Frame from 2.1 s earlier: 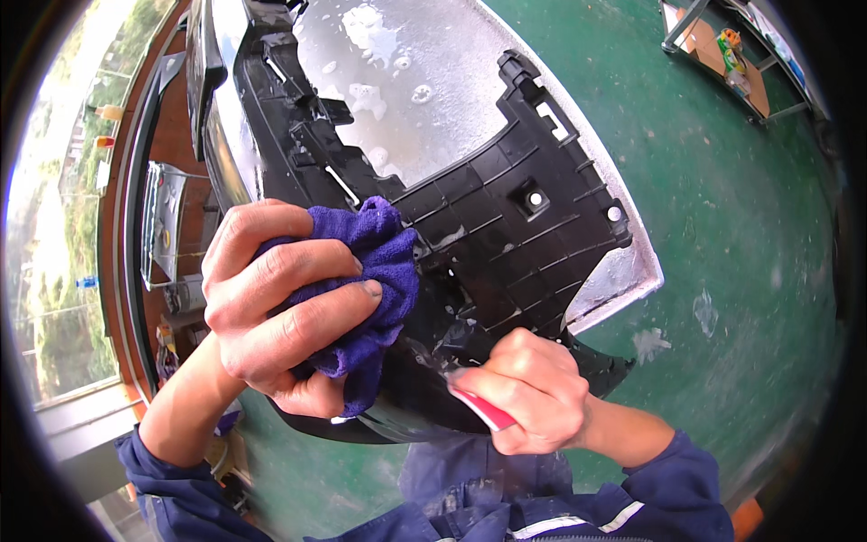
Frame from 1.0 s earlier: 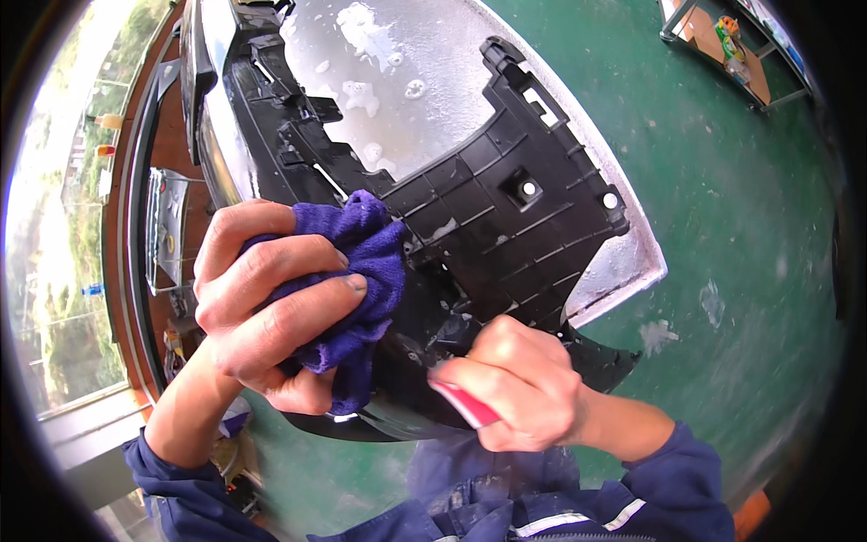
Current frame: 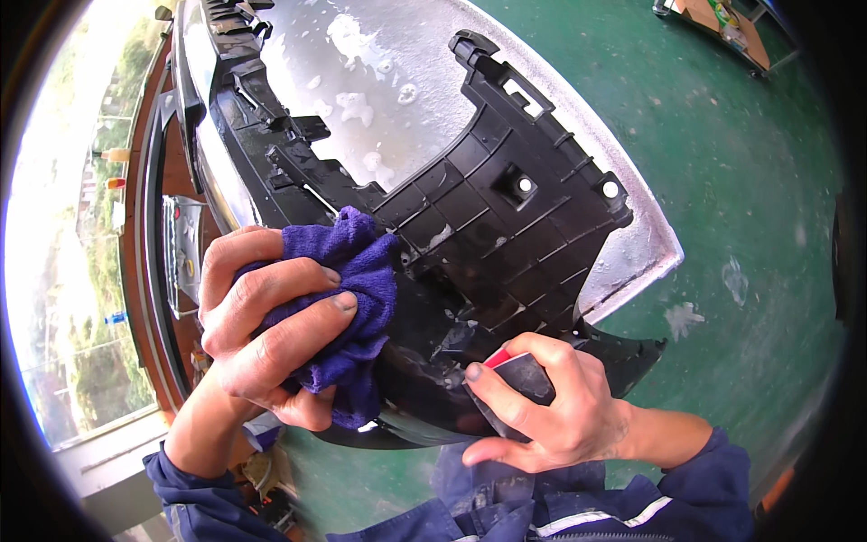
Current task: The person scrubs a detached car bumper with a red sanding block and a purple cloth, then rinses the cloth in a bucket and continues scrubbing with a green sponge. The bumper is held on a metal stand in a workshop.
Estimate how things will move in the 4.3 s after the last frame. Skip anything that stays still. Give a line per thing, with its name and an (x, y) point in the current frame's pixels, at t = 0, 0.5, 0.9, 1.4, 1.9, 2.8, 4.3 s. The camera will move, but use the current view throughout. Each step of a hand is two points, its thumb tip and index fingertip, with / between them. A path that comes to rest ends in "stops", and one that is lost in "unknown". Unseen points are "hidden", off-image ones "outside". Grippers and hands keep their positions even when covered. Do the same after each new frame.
purple cloth: (339, 309) (345, 308) (345, 307) (356, 305) (350, 311) (346, 306) (325, 300)
red sanding block: (512, 388) (504, 394) (495, 394) (477, 407) (499, 415) (450, 412) (558, 390)
black car bumper: (379, 264) (377, 266) (372, 268) (379, 272) (376, 275) (382, 269) (408, 341)
left hand: (346, 385)/(342, 302) (346, 387)/(348, 309) (350, 391)/(350, 302) (360, 392)/(355, 305) (349, 378)/(353, 301) (343, 371)/(348, 298) (329, 318)/(314, 234)
right hand: (471, 437)/(471, 379) (471, 411)/(475, 390) (484, 402)/(477, 385) (463, 388)/(453, 376) (484, 395)/(468, 384) (449, 406)/(438, 396) (537, 402)/(559, 377)

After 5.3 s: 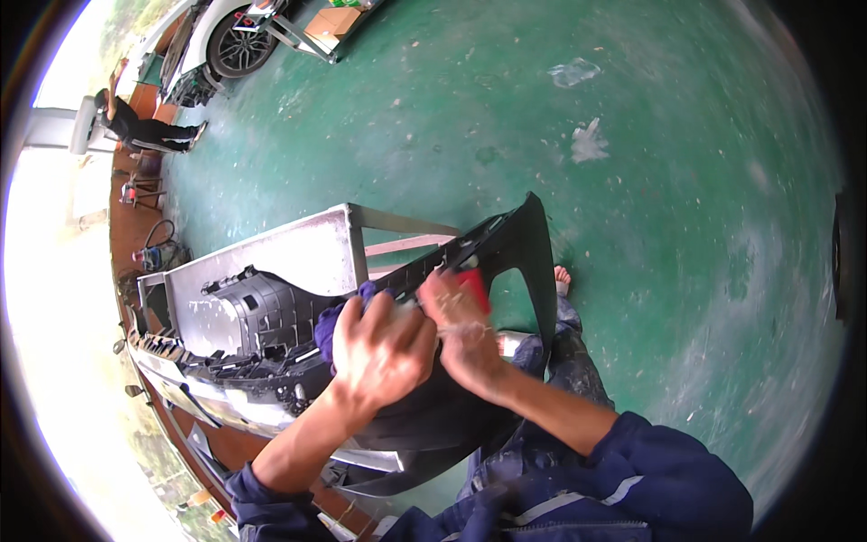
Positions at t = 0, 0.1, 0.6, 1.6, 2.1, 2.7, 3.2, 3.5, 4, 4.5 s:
purple cloth: (339, 322) (346, 310) (375, 310) (369, 313) (374, 311) (375, 311) (376, 313) (375, 314) (378, 319) (390, 314)
red sanding block: (465, 291) (461, 298) (487, 277) (513, 269) (508, 269) (494, 305) (486, 316) (482, 314) (491, 287) (479, 299)
black car bumper: (345, 386) (344, 381) (367, 371) (366, 365) (367, 360) (370, 359) (367, 358) (370, 355) (375, 359) (391, 355)
left hand: (414, 345)/(406, 348) (418, 320)/(412, 323) (415, 369)/(416, 328) (415, 367)/(417, 328) (411, 370)/(416, 330) (405, 373)/(415, 332) (410, 373)/(418, 336) (409, 376)/(416, 338) (411, 397)/(425, 351) (411, 360)/(420, 345)
right hand: (451, 318)/(432, 284) (453, 326)/(431, 294) (486, 300)/(469, 265) (493, 293)/(481, 261) (503, 286)/(490, 258) (500, 324)/(489, 286) (501, 323)/(480, 288) (497, 322)/(475, 288) (493, 312)/(476, 276) (481, 313)/(469, 279)

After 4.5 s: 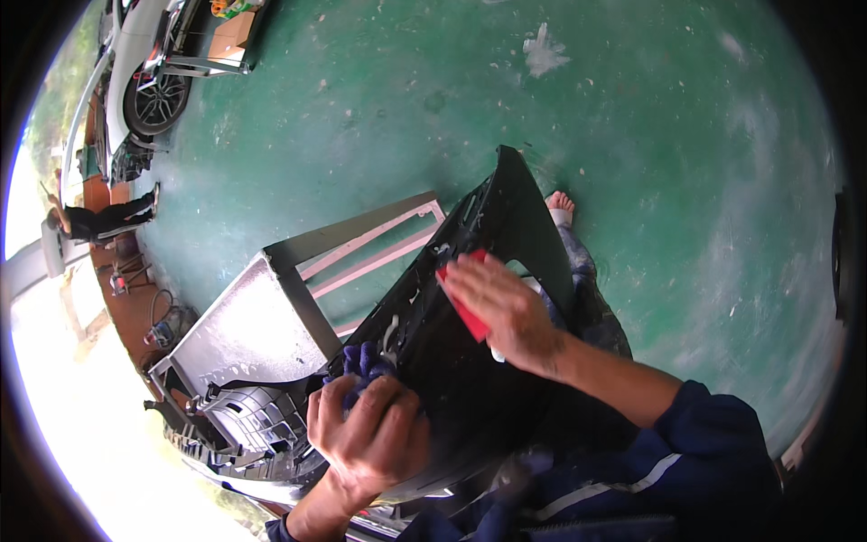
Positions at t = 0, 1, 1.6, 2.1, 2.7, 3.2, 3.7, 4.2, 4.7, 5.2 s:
purple cloth: (360, 371) (367, 350) stops
red sanding block: (470, 295) (469, 312) (469, 315) (473, 309) (468, 312) (475, 310) (481, 297) (476, 273) (480, 267) (481, 265)
left hand: (406, 413)/(408, 399) (428, 430)/(425, 369) stops
right hand: (479, 310)/(448, 278) (484, 324)/(454, 291) (482, 323)/(451, 292) (480, 315)/(454, 282) (475, 325)/(446, 298) (481, 315)/(457, 283) (487, 312)/(461, 281) (478, 300)/(453, 272) (482, 293)/(456, 267) (490, 295)/(459, 263)

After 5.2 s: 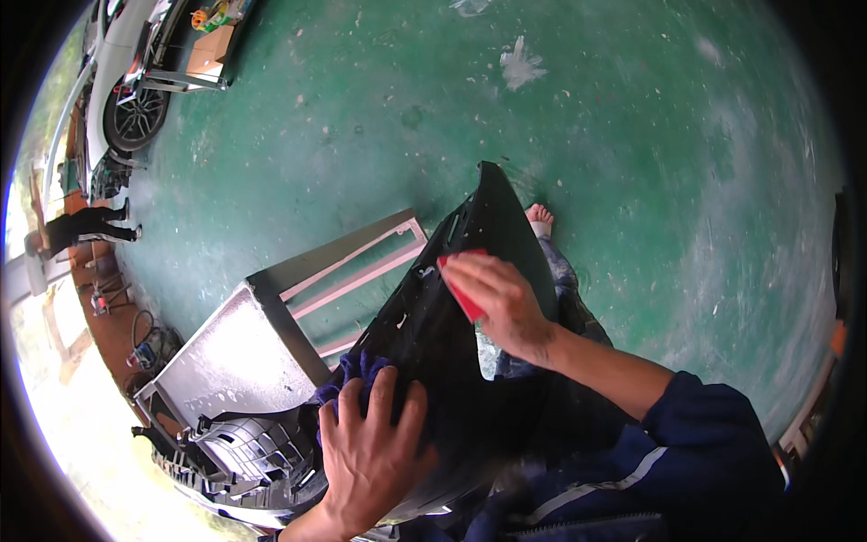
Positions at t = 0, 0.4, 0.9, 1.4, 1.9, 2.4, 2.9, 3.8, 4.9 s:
purple cloth: (355, 377) (351, 375) (357, 373) (287, 519) (272, 494) outside (430, 500) (413, 406) (402, 401)
red sanding block: (466, 285) (482, 226) (477, 264) (383, 410) (517, 372) (430, 529) (430, 432) hidden hidden
green and purple sponge block: hidden hidden hidden hidden hidden hidden (394, 429) (402, 400) (404, 424)
black car bumper: (368, 434) (365, 431) (371, 435) (342, 435) (329, 425) (231, 441) stops
left hand: (419, 447)/(416, 391) (417, 445)/(415, 387) (420, 433)/(415, 376) (309, 521)/(246, 509) (310, 490)/(272, 485) outside/(375, 541) (422, 494)/(419, 493) (411, 408)/(413, 399) (404, 412)/(411, 390)
right hand: (475, 314)/(444, 284) (497, 248)/(460, 218) (489, 296)/(451, 261) (418, 411)/(364, 403) (534, 381)/(491, 371) (438, 533)/(421, 524) (426, 435)/(428, 427) (406, 383)/(409, 376) (403, 408)/(405, 390)

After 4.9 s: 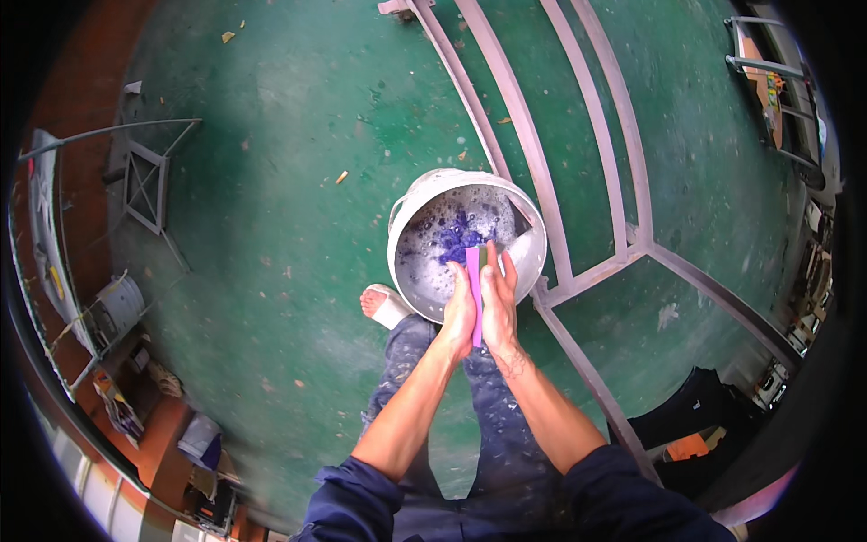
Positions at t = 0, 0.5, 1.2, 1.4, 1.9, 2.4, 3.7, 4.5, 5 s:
purple cloth: (458, 240) (469, 241) outside hidden hidden hidden hidden hidden hidden
green and purple sponge block: (475, 294) (493, 314) outside hidden hidden hidden hidden hidden hidden
left hand: (454, 260)/(485, 258) (470, 255)/(449, 228) unknown
right hand: (485, 270)/(487, 247) (493, 286)/(497, 270) (653, 507)/(691, 462) unknown

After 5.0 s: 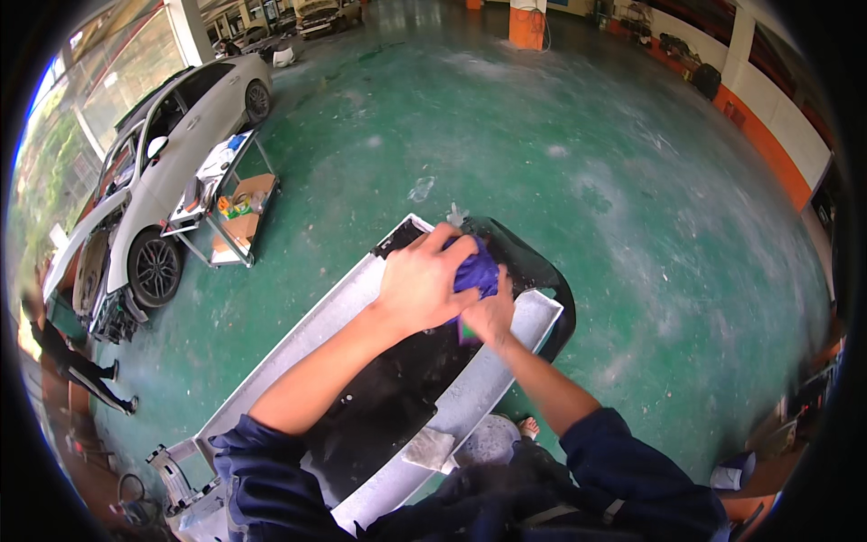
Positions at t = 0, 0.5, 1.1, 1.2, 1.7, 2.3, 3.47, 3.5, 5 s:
purple cloth: (471, 274) (418, 341) (413, 343) (423, 340) (415, 342) (416, 338) (426, 334) stops
green and purple sponge block: (470, 325) (465, 291) (457, 305) (486, 271) (459, 312) (464, 302) (464, 273) (461, 287) (471, 258)
left hand: (461, 293)/(459, 259) (409, 389)/(417, 348) (412, 392)/(421, 351) (418, 391)/(428, 349) (414, 392)/(424, 349) (421, 389)/(430, 347) (430, 384)/(438, 341) stops
right hand: (450, 296)/(465, 270) (451, 271)/(463, 254) (449, 277)/(461, 261) (466, 257)/(480, 246) (444, 284)/(455, 267) (440, 280)/(453, 263) (441, 265)/(453, 251) (438, 275)/(449, 258) (443, 249)/(456, 239)

